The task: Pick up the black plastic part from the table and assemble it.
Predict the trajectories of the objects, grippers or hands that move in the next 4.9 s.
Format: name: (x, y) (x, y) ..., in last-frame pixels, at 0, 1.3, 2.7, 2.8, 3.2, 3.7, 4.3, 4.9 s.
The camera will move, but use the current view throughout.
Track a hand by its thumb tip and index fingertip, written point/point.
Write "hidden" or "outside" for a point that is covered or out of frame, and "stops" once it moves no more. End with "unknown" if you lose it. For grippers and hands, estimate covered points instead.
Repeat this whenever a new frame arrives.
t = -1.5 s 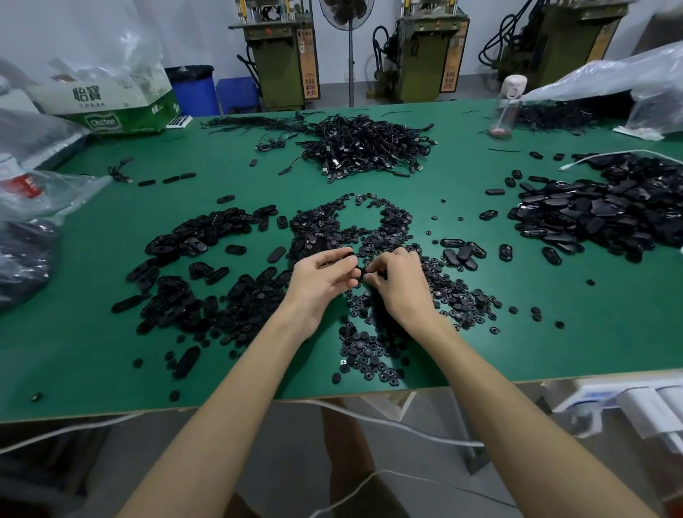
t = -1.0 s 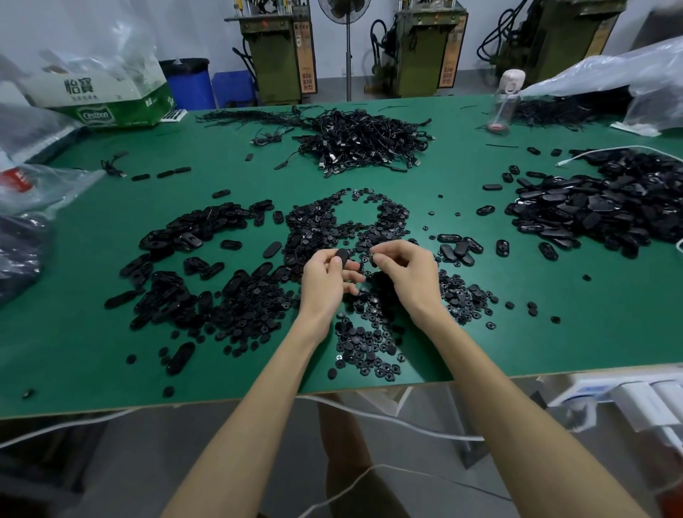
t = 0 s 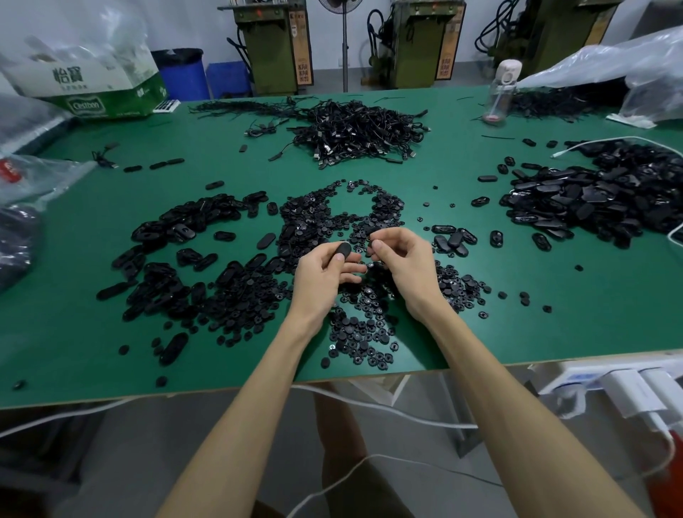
left hand: (337, 258)/(349, 249) (349, 253)/(348, 240) (355, 260)/(354, 250) (354, 260)/(353, 250) (350, 259)/(353, 252) (347, 254)/(352, 253) (350, 260)/(350, 258) (348, 262)/(348, 261)
right hand: (377, 244)/(373, 239) (364, 251)/(366, 245) (359, 256)/(365, 255) (360, 255)/(364, 253) (358, 259)/(358, 255) (360, 253)/(358, 246) (360, 256)/(357, 248) (357, 260)/(355, 252)

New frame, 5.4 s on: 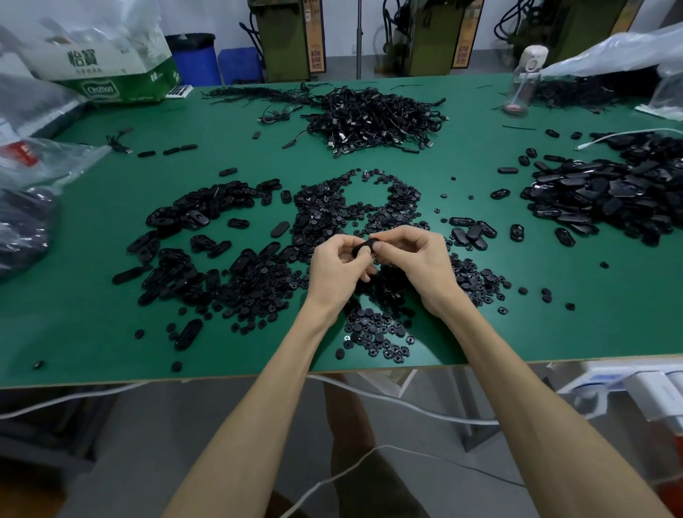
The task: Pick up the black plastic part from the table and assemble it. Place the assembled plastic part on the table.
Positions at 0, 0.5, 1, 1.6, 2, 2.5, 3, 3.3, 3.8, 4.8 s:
black oval plastic shell: (365, 246) (369, 243) (373, 235) (479, 219) hidden hidden hidden hidden hidden hidden
black oval plastic shell: hidden hidden hidden hidden (213, 239) (240, 220) (342, 235) (359, 239) (356, 242) (376, 244)
left hand: (364, 250)/(364, 251) (363, 250)/(366, 248) (363, 241)/(365, 238) (194, 251)/(206, 220) (205, 244)/(201, 234) (240, 223)/(237, 216) (357, 242)/(348, 229) (355, 242)/(367, 242) (356, 242)/(362, 233) (367, 253)/(378, 238)
right hand: (376, 248)/(375, 240) (378, 247)/(377, 240) (385, 239)/(380, 226) (486, 225)/(491, 215) (466, 233)/(469, 215) (380, 253)/(388, 241) (382, 241)/(385, 246) (396, 240)/(395, 238) (391, 244)/(389, 237) (389, 246)/(390, 243)

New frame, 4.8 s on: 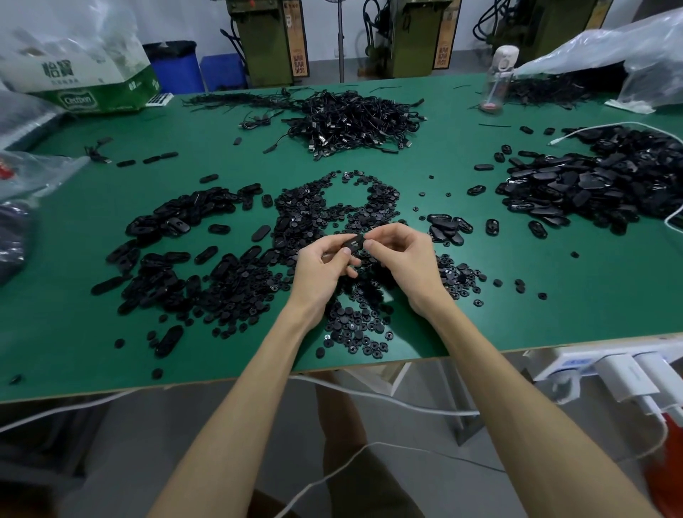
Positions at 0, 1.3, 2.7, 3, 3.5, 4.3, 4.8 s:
black oval plastic shell: (354, 244) (354, 247) (354, 251) (363, 245) (401, 214) (438, 217) hidden
black oval plastic shell: (206, 254) (206, 254) (206, 254) (206, 254) (206, 254) (212, 247) (224, 232)
left hand: (346, 252)/(355, 237) (346, 252)/(350, 243) (347, 253)/(350, 244) (351, 248)/(357, 239) (268, 232)/(279, 218) (196, 251)/(192, 258) (224, 237)/(216, 222)
right hand: (367, 245)/(367, 241) (362, 245)/(358, 235) (365, 251)/(356, 246) (375, 243)/(363, 237) (399, 234)/(413, 207) (439, 229)/(455, 218) (425, 228)/(427, 212)

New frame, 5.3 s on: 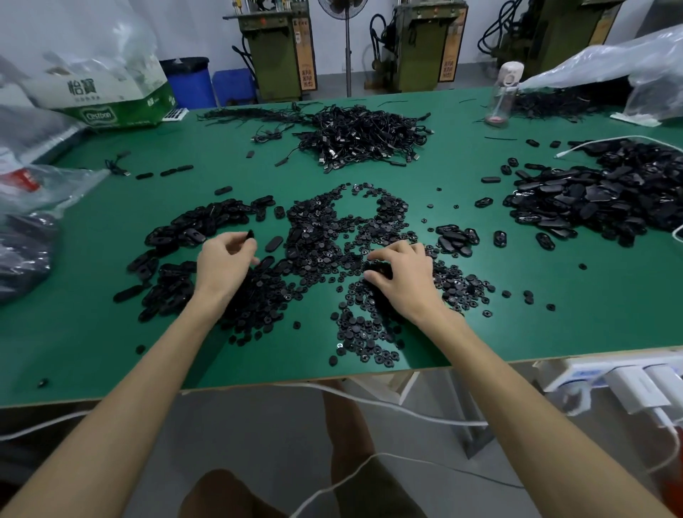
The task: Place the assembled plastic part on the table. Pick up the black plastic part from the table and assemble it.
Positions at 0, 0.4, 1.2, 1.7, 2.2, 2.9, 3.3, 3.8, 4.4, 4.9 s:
black oval plastic shell: (249, 236) (311, 245) (337, 255) (338, 251) (341, 252) (340, 253) (339, 254) (343, 251) (347, 261) (348, 260)
left hand: (251, 240)/(249, 236) (306, 240)/(318, 241) (338, 255)/(346, 251) (340, 257)/(346, 245) (343, 263)/(344, 245) (343, 264)/(343, 246) (343, 267)/(342, 244) (346, 258)/(346, 243) (336, 255)/(333, 258) (341, 259)/(339, 261)
right hand: (363, 269)/(369, 253) (360, 262)/(366, 249) (354, 257)/(356, 260) (372, 243)/(367, 244) (374, 247)/(359, 242) (363, 253)/(361, 246) (367, 249)/(367, 247) (363, 254)/(363, 247) (357, 255)/(358, 253) (351, 260)/(354, 259)

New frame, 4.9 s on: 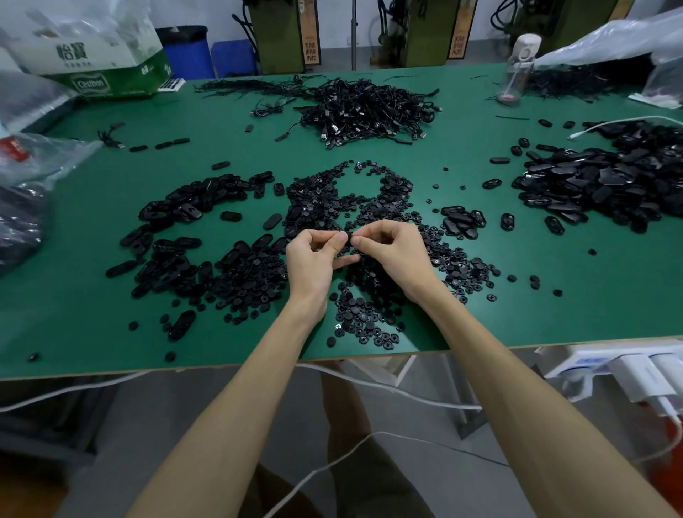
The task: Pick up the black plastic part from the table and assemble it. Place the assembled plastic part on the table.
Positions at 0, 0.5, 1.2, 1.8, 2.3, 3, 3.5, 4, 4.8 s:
black oval plastic shell: (349, 239) (352, 232) (347, 235) (355, 232) (357, 233) (350, 236) (357, 233) (355, 236) (445, 206)
left hand: (341, 238)/(339, 240) (351, 243)/(343, 241) (339, 239)/(330, 233) (351, 239)/(352, 231) (353, 242)/(355, 232) (347, 247)/(347, 239) (352, 241)/(353, 231) (348, 242)/(348, 234) (186, 247)/(196, 229)
right hand: (352, 240)/(355, 239) (359, 238)/(364, 239) (358, 231)/(350, 220) (363, 231)/(358, 228) (363, 231)/(359, 228) (355, 237)/(353, 233) (363, 232)/(360, 225) (364, 238)/(355, 230) (430, 216)/(451, 205)

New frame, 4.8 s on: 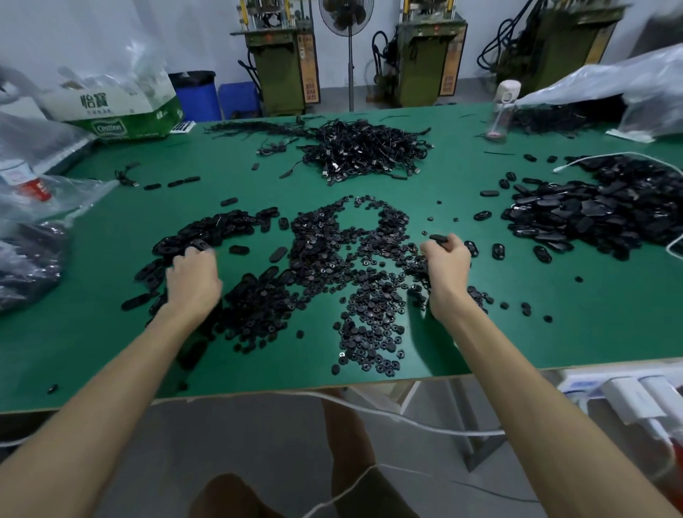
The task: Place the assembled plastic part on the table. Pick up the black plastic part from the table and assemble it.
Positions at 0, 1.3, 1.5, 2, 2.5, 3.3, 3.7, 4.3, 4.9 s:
black oval plastic shell: hidden (343, 279) (343, 276) (336, 274) (332, 270) (343, 268) (348, 268) stops
left hand: (198, 280)/(207, 262) (345, 267)/(344, 267) (346, 276)/(345, 269) (327, 270)/(342, 265) (333, 274)/(339, 257) (339, 273)/(342, 258) (344, 274)/(349, 263) stops
right hand: (425, 248)/(445, 237) (356, 275)/(365, 264) (355, 271)/(359, 268) (367, 258)/(367, 262) (375, 253)/(374, 258) (363, 266)/(363, 263) stops

